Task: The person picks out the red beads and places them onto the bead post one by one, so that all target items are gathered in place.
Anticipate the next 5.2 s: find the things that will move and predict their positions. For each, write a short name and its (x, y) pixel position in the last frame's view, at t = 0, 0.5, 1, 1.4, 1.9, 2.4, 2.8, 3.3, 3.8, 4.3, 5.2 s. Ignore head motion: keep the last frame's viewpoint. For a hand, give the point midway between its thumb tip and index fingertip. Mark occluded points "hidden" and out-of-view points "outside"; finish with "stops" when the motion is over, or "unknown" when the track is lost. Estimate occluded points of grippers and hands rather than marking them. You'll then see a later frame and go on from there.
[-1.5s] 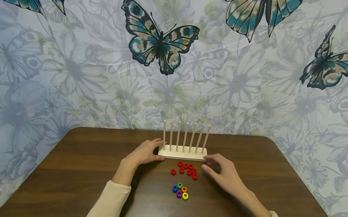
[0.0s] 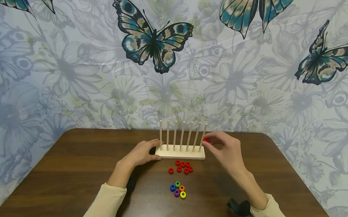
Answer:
red bead: (206, 140) (203, 117) (200, 122) (193, 150) stops
red bead: (191, 169) (191, 169) (191, 169) (191, 169) (191, 169) (191, 169) (191, 169) (190, 172) (193, 164) (200, 146) (201, 120)
right hand: (199, 141) (196, 118) (193, 122) (202, 124) (220, 135) (195, 157) (186, 166) (183, 173) (187, 166) (193, 146) (195, 120)

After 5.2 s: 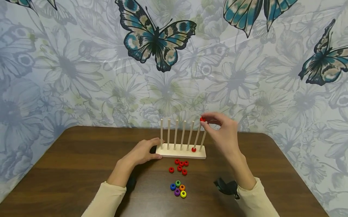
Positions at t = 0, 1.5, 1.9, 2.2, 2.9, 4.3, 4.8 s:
red bead: (203, 119) (194, 147) stops
red bead: (186, 163) (186, 163) (186, 163) (187, 165) (188, 164) (206, 117) (202, 121)
right hand: (197, 119) (185, 158) (181, 163) (181, 165) (182, 165) (201, 118) (196, 121)

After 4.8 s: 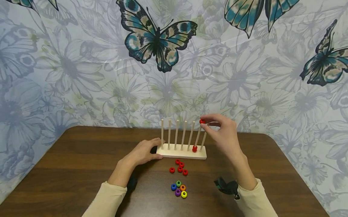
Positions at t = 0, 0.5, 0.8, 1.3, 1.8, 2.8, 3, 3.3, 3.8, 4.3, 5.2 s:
red bead: (202, 121) (195, 146) stops
red bead: (185, 172) (185, 172) (185, 172) (185, 172) (185, 172) (183, 173) (182, 170) (184, 166) (193, 153) (199, 136) (201, 120)
right hand: (197, 121) (205, 119) (213, 124) (209, 135) (186, 156) (176, 174) (176, 171) (178, 166) (186, 154) (194, 136) (196, 119)

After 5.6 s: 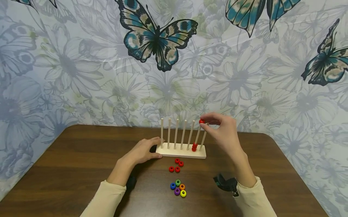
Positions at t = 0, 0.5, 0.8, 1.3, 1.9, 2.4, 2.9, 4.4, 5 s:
red bead: (202, 121) (196, 142) stops
red bead: (181, 164) (181, 164) (181, 164) (181, 164) (181, 164) (181, 164) (181, 166) (204, 127) (202, 122)
right hand: (196, 121) (207, 117) (214, 123) (210, 133) (181, 154) (174, 164) (173, 166) (197, 128) (196, 121)

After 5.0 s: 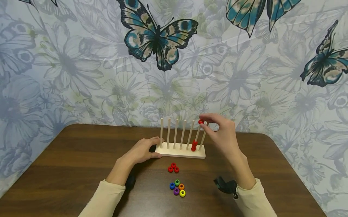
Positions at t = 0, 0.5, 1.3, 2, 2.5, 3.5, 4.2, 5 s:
red bead: (201, 122) (196, 140) stops
red bead: (176, 170) (176, 170) (176, 170) (176, 168) (176, 170) (192, 144) (202, 119) (197, 137)
right hand: (196, 121) (204, 120) (196, 143) (170, 166) (169, 170) (185, 145) (196, 119) (199, 122)

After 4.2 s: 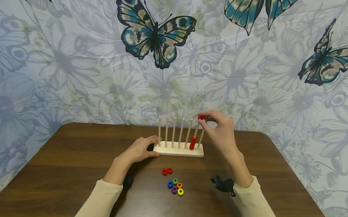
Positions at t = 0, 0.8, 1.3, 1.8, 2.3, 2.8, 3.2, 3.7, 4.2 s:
red bead: (201, 118) (195, 136) stops
red bead: (170, 171) (170, 171) (170, 171) (170, 171) (170, 171) (170, 170) (172, 164) (188, 139) (204, 121)
right hand: (194, 118) (198, 120) (209, 127) (183, 143) (166, 157) (162, 170) (165, 164) (182, 140) (198, 122)

